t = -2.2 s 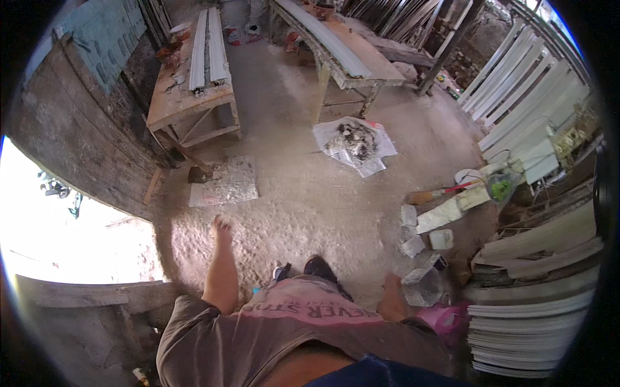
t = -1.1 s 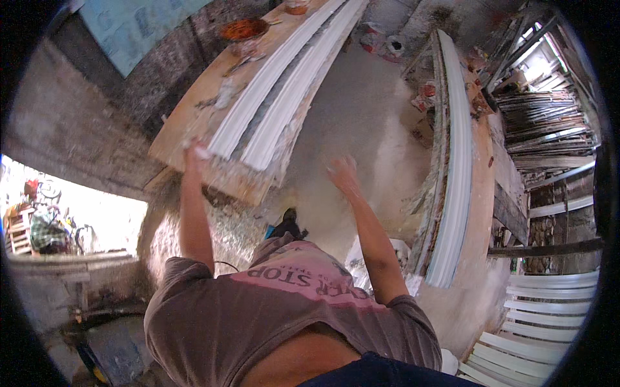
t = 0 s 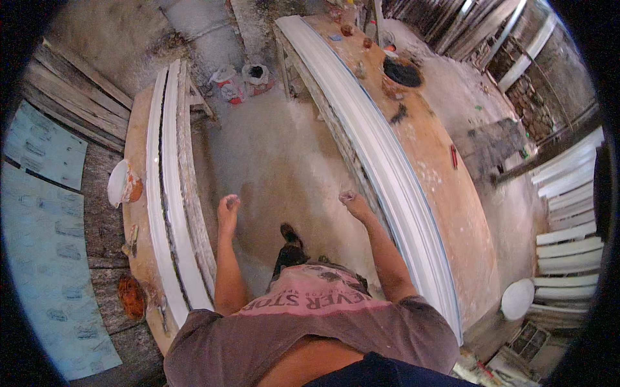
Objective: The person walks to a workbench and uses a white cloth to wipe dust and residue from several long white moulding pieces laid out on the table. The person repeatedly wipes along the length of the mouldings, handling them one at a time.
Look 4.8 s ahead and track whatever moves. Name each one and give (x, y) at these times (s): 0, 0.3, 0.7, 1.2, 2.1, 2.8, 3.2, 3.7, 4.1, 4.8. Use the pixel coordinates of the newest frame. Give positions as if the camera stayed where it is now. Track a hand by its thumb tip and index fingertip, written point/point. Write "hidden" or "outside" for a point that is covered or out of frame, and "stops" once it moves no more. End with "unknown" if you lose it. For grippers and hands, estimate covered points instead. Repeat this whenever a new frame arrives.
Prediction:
small blue scraper: (335, 38) (335, 38) (335, 38) (302, 32) (249, 29) (183, 59) (154, 78) (149, 118) (143, 111) (157, 71)
white lump of plaster: hidden hidden hidden hidden hidden hidden hidden hidden (152, 119) (144, 105)
left hand: (236, 203)/(233, 198) (233, 175)/(233, 176) (211, 110)/(211, 113) (226, 78)/(227, 82) (193, 66)/(194, 69) (152, 88)/(154, 89) (153, 92)/(155, 93) (151, 111)/(153, 114) (143, 122)/(150, 118) (141, 107)/(142, 107)
right hand: (340, 199)/(342, 198) (345, 147)/(346, 147) (330, 59)/(330, 61) (338, 44)/(341, 45) (250, 23)/(250, 27) (173, 57)/(173, 58) (157, 79)/(158, 79) (149, 122)/(150, 123) (148, 114)/(145, 118) (158, 75)/(162, 73)

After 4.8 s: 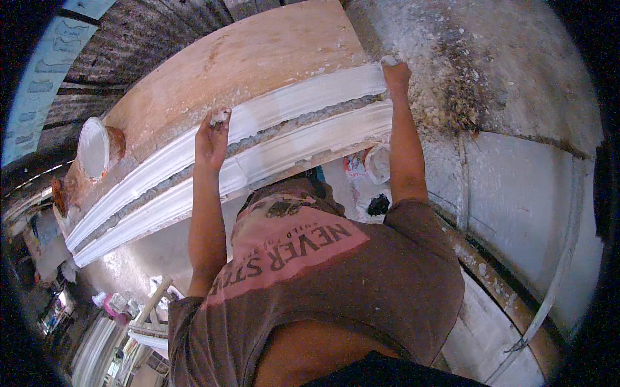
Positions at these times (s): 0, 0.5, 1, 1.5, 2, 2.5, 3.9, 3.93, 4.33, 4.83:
small blue scraper: (389, 61) (359, 64) (220, 104) (183, 174) (395, 86) (278, 125) (334, 111) (351, 107) (402, 94) (398, 89)
white lump of plaster: (220, 117) (196, 151) (164, 184) (174, 163) (189, 140) (176, 169) (207, 140) (205, 140) (195, 148) (180, 162)
left hand: (208, 115)/(215, 113) (186, 149)/(192, 146) (154, 181)/(160, 178) (177, 153)/(190, 149) (179, 138)/(185, 133) (167, 167)/(172, 162) (199, 126)/(207, 129) (195, 126)/(203, 132) (185, 133)/(191, 136) (172, 154)/(176, 153)
right hand: (381, 62)/(389, 68) (356, 69)/(361, 71) (222, 109)/(228, 106) (192, 175)/(180, 167) (389, 91)/(395, 93) (283, 125)/(286, 124) (324, 122)/(327, 110) (343, 114)/(348, 106) (394, 99)/(408, 104) (391, 96)/(402, 96)

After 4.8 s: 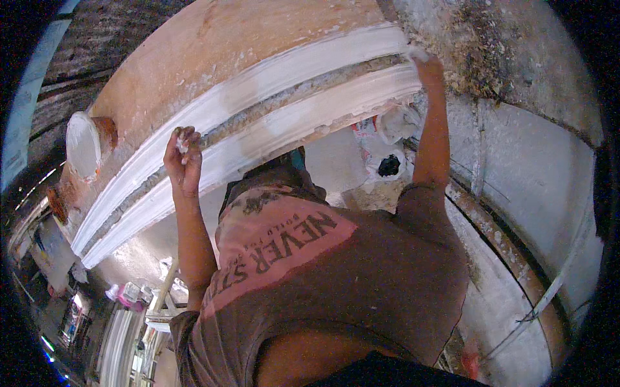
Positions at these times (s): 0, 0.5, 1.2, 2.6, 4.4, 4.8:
small blue scraper: (418, 53) (417, 63) (252, 116) hidden (144, 199) (349, 30)
white lump of plaster: (184, 142) (193, 141) (166, 173) (155, 173) (133, 191) (130, 175)
left hand: (174, 135)/(178, 133) (185, 137)/(188, 130) (162, 171)/(163, 164) (140, 164)/(146, 161) (129, 190)/(131, 180) (126, 188)/(125, 179)
right hand: (411, 60)/(421, 61) (410, 71)/(420, 74) (252, 120)/(261, 116) (418, 64)/(432, 67) (152, 197)/(140, 190) (307, 41)/(315, 37)

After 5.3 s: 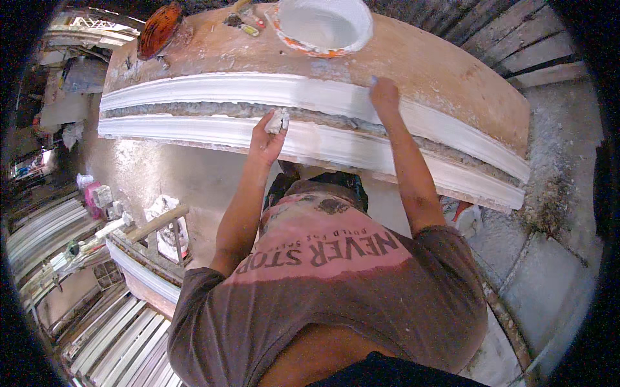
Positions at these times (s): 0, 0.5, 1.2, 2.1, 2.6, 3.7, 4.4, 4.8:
small blue scraper: (373, 82) (298, 83) (472, 125) (361, 82) (323, 72) (368, 125) (317, 120) (268, 107)
white lump of plaster: (277, 122) (247, 123) (268, 79) (223, 101) (185, 114) (244, 82) (187, 103) (160, 123)
left hand: (279, 120)/(279, 112) (244, 110)/(255, 108) (259, 70)/(269, 69) (215, 88)/(220, 90) (180, 106)/(186, 103) (243, 86)/(245, 73) (183, 87)/(192, 81) (156, 112)/(164, 108)
right hand: (379, 87)/(383, 86) (299, 85)/(311, 74) (463, 122)/(468, 126) (354, 85)/(367, 89) (322, 77)/(325, 80) (363, 130)/(371, 123) (320, 124)/(325, 124) (266, 108)/(282, 106)

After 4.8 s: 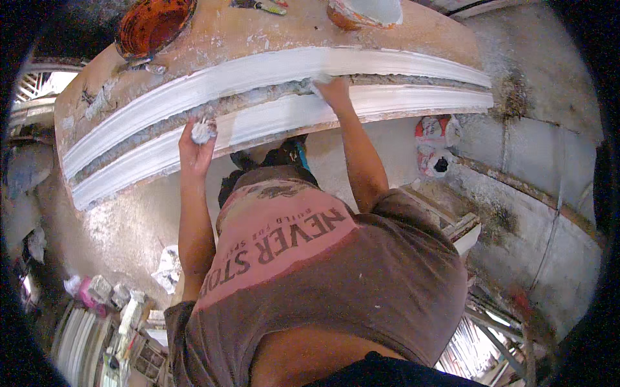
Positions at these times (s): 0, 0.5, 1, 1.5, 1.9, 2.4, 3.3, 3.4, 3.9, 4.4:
small blue scraper: (318, 83) (418, 87) (367, 85) (280, 87) (279, 96) (344, 45) (205, 63) (201, 66) (145, 126) (362, 40)
white lump of plaster: (202, 132) (185, 133) (218, 119) (239, 108) (228, 93) (188, 114) (117, 175) (117, 172) (145, 127) (140, 111)
left hand: (193, 118)/(201, 111) (173, 124)/(182, 118) (211, 107)/(217, 103) (238, 94)/(245, 95) (229, 90)/(229, 81) (169, 108)/(181, 97) (107, 173)/(110, 165) (107, 171)/(110, 163) (140, 112)/(151, 107) (114, 107)/(130, 96)
right hand: (319, 84)/(331, 79) (406, 85)/(416, 94) (355, 88)/(368, 85) (278, 95)/(282, 82) (295, 99)/(286, 89) (344, 51)/(350, 50) (204, 67)/(216, 62) (192, 69)/(207, 65) (158, 125)/(145, 116) (357, 42)/(361, 44)

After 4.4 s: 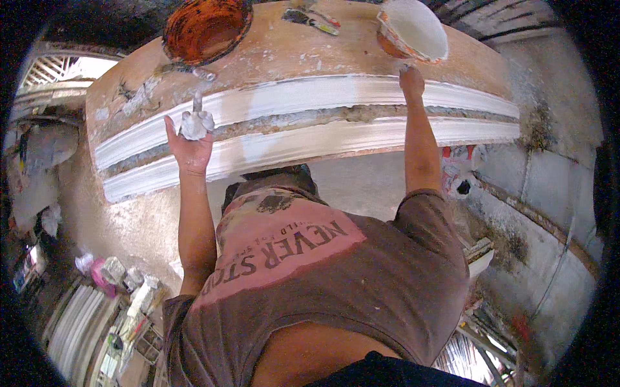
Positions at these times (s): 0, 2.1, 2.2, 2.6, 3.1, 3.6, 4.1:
small blue scraper: (405, 67) (88, 179) (94, 173) (260, 83) (218, 88) (132, 124) (90, 159)
white lump of plaster: (196, 126) (97, 177) (97, 169) (85, 164) (89, 173) (103, 152) (94, 163)
left hand: (165, 118)/(184, 109) (97, 173)/(97, 164) (101, 171)/(98, 162) (77, 164)/(83, 155) (82, 172)/(85, 165) (98, 148)/(101, 143) (87, 155)/(93, 150)
right hand: (400, 69)/(404, 70) (93, 179)/(86, 174) (100, 173)/(92, 170) (252, 85)/(263, 90) (217, 90)/(224, 92) (130, 129)/(134, 121) (94, 163)/(92, 157)

